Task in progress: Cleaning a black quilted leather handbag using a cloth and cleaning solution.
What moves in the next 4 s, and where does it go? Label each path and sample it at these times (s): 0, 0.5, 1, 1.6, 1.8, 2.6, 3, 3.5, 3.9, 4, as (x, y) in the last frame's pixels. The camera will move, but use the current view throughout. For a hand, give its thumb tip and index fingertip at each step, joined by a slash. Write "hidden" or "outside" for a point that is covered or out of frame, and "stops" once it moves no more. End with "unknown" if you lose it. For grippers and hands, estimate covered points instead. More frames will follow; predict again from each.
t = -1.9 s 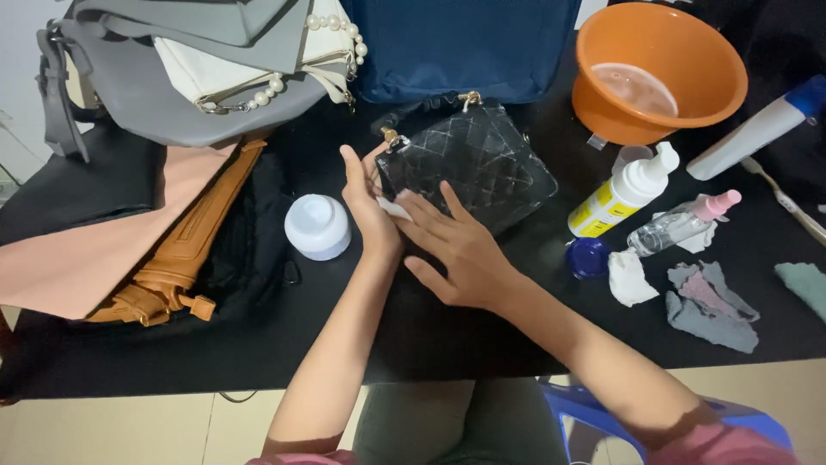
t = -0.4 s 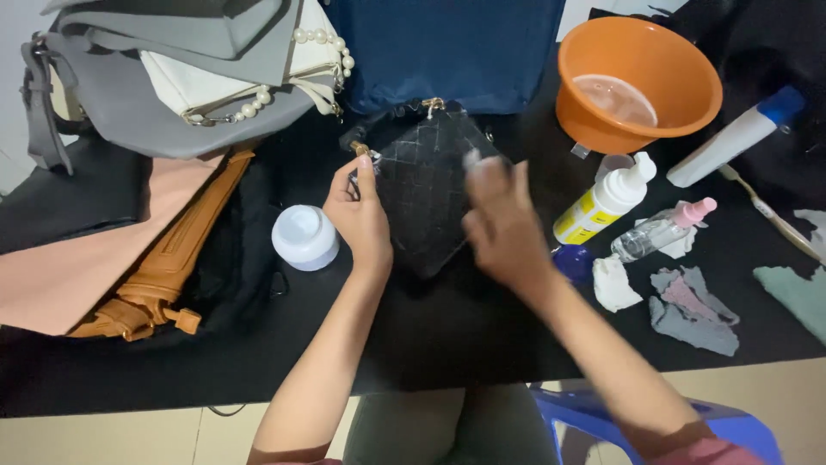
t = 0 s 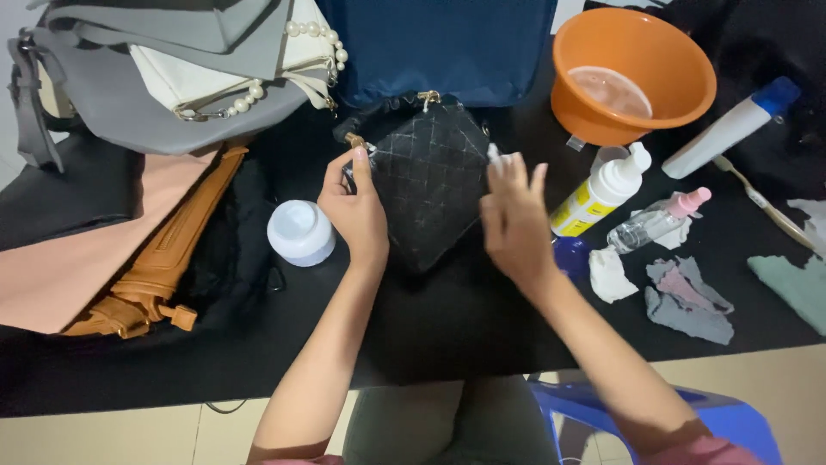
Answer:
black quilted leather handbag: (432, 181) (437, 182) (440, 173) (436, 174) (428, 180) (444, 168) (438, 166) (441, 169) stops
small white wiping cloth: (497, 158) (466, 191) (404, 182) (391, 210) (469, 112) (382, 184) (377, 191) (387, 210) (389, 206) (391, 213)
right hand: (481, 205)/(479, 170) (468, 237)/(466, 199) (410, 233)/(406, 187) (401, 263)/(389, 210) (452, 171)/(451, 127) (394, 228)/(381, 185) (384, 243)/(371, 198) (379, 274)/(375, 219) (392, 254)/(389, 202) (389, 265)/(385, 211)

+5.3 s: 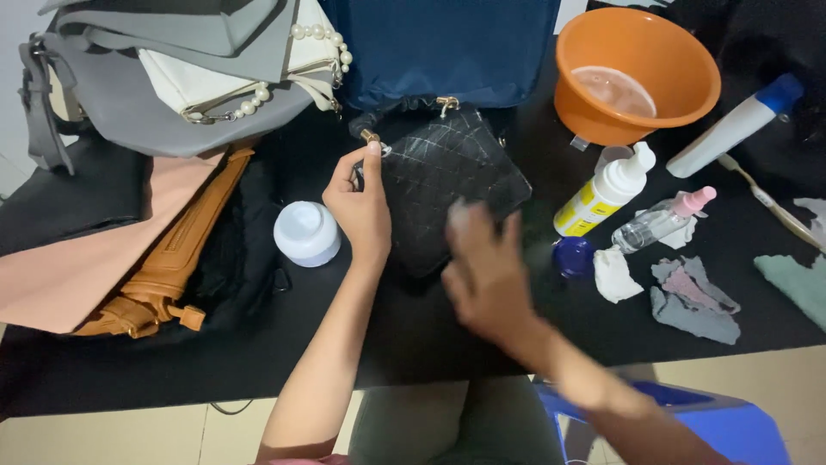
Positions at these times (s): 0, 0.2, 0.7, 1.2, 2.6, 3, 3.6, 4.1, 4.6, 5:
black quilted leather handbag: (444, 183) (444, 183) (445, 168) (449, 162) (455, 188) (456, 187) (438, 197) (444, 196) stops
small white wiping cloth: (460, 212) (458, 222) (422, 173) (432, 170) (429, 247) (389, 222) (443, 155) (481, 116) (474, 140) (496, 166)
left hand: (373, 147)/(377, 150) (371, 146)/(376, 149) (364, 147)/(373, 152) (370, 146)/(379, 151) (379, 149)/(389, 162) (380, 147)/(386, 156) (373, 145)/(382, 155) stops
right hand: (450, 266)/(450, 220) (457, 268)/(452, 228) (415, 229)/(414, 183) (427, 234)/(423, 185) (454, 283)/(428, 249) (399, 285)/(384, 225) (440, 206)/(431, 165) (457, 164)/(460, 125) (455, 199)/(455, 156) (475, 217)/(474, 175)

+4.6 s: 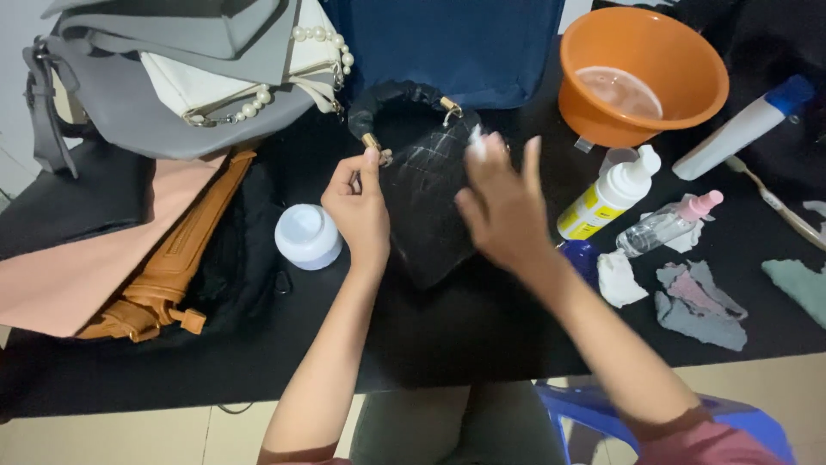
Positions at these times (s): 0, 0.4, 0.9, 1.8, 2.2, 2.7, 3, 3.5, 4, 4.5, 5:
black quilted leather handbag: (441, 194) (446, 194) (446, 195) (428, 195) (433, 199) (439, 188) (449, 193) (454, 193) (453, 194) (444, 193) (454, 173)
small white wiping cloth: (476, 142) (499, 168) (503, 188) (450, 115) (468, 126) (459, 170) (495, 170) (535, 182) (522, 157) (494, 142) (403, 161)
right hand: (457, 201)/(457, 158) (477, 219)/(476, 177) (477, 242)/(486, 199) (435, 164)/(436, 122) (447, 176)/(448, 131) (453, 230)/(447, 183) (479, 225)/(476, 183) (509, 228)/(514, 187) (489, 208)/(496, 168) (466, 194)/(471, 155) (403, 223)/(397, 176)

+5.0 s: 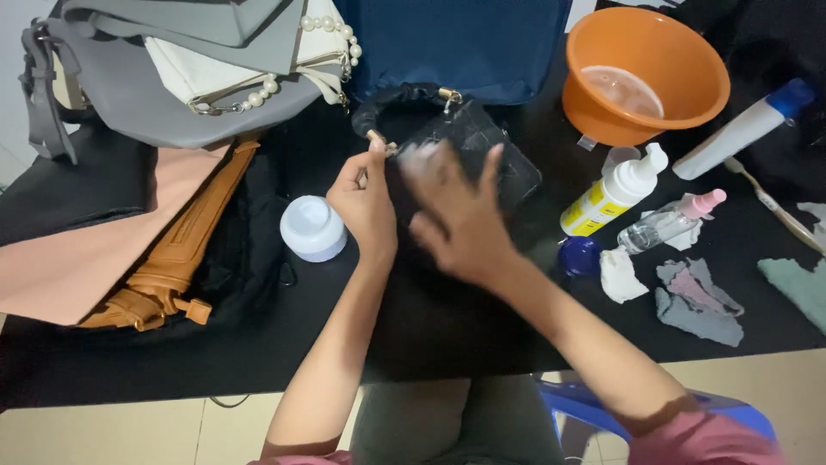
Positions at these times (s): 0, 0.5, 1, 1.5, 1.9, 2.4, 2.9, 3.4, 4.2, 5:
black quilted leather handbag: (465, 168) (456, 174) (460, 174) (469, 183) (477, 177) (487, 198) (478, 188) (469, 178) (467, 170) (458, 184)
small white wiping cloth: (416, 155) (401, 196) (396, 218) (403, 236) (397, 183) (430, 270) (420, 244) (458, 234) (397, 185) (507, 173)
left hand: (377, 147)/(388, 156) (372, 145)/(386, 154) (376, 143)/(388, 155) (349, 142)/(398, 147) (335, 148)/(399, 149) (416, 155)/(419, 161) (416, 150)/(412, 154) (393, 150)/(395, 161) (388, 145)/(391, 154) (388, 143)/(394, 154)
right hand: (414, 217)/(409, 169) (415, 248)/(401, 196) (410, 280)/(394, 222) (430, 288)/(403, 244) (418, 234)/(397, 193) (457, 317)/(434, 268) (436, 300)/(423, 244) (462, 287)/(452, 240) (413, 231)/(407, 180) (494, 229)/(487, 189)

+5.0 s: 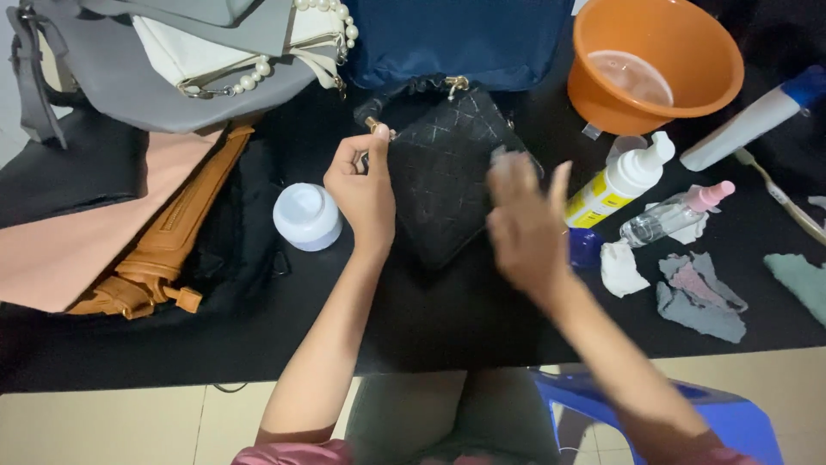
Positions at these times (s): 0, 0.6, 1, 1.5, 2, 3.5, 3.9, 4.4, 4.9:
small white wiping cloth: (505, 160) (418, 222) (478, 165) (614, 136) (631, 92) (660, 33) (650, 26) (642, 48) (633, 72)
right hand: (490, 219)/(484, 177) (427, 266)/(415, 222) (482, 179)/(490, 152) (667, 120)/(639, 130) (641, 88)/(645, 72) (653, 37)/(652, 45) (655, 18)/(659, 36) (616, 112)/(631, 96) (630, 55)/(627, 66)

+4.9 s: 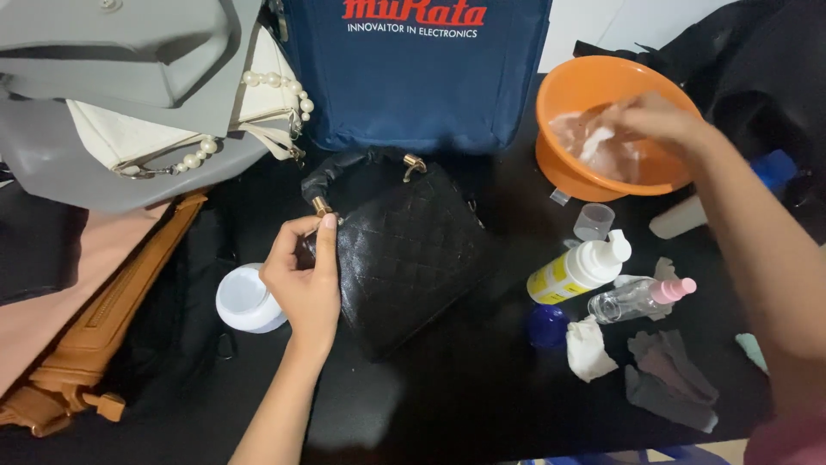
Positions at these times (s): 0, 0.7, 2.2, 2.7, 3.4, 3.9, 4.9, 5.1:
small white wiping cloth: (598, 139) (620, 119) (621, 104) (600, 123) (564, 156) (567, 156) (569, 188) (569, 188)
right hand: (593, 125)/(592, 131) (610, 103)/(609, 117) (629, 108)/(634, 103) (648, 126)/(657, 124) (552, 152)/(568, 153) (562, 192)/(579, 104) (645, 367)/(664, 336) (666, 356)/(665, 344)

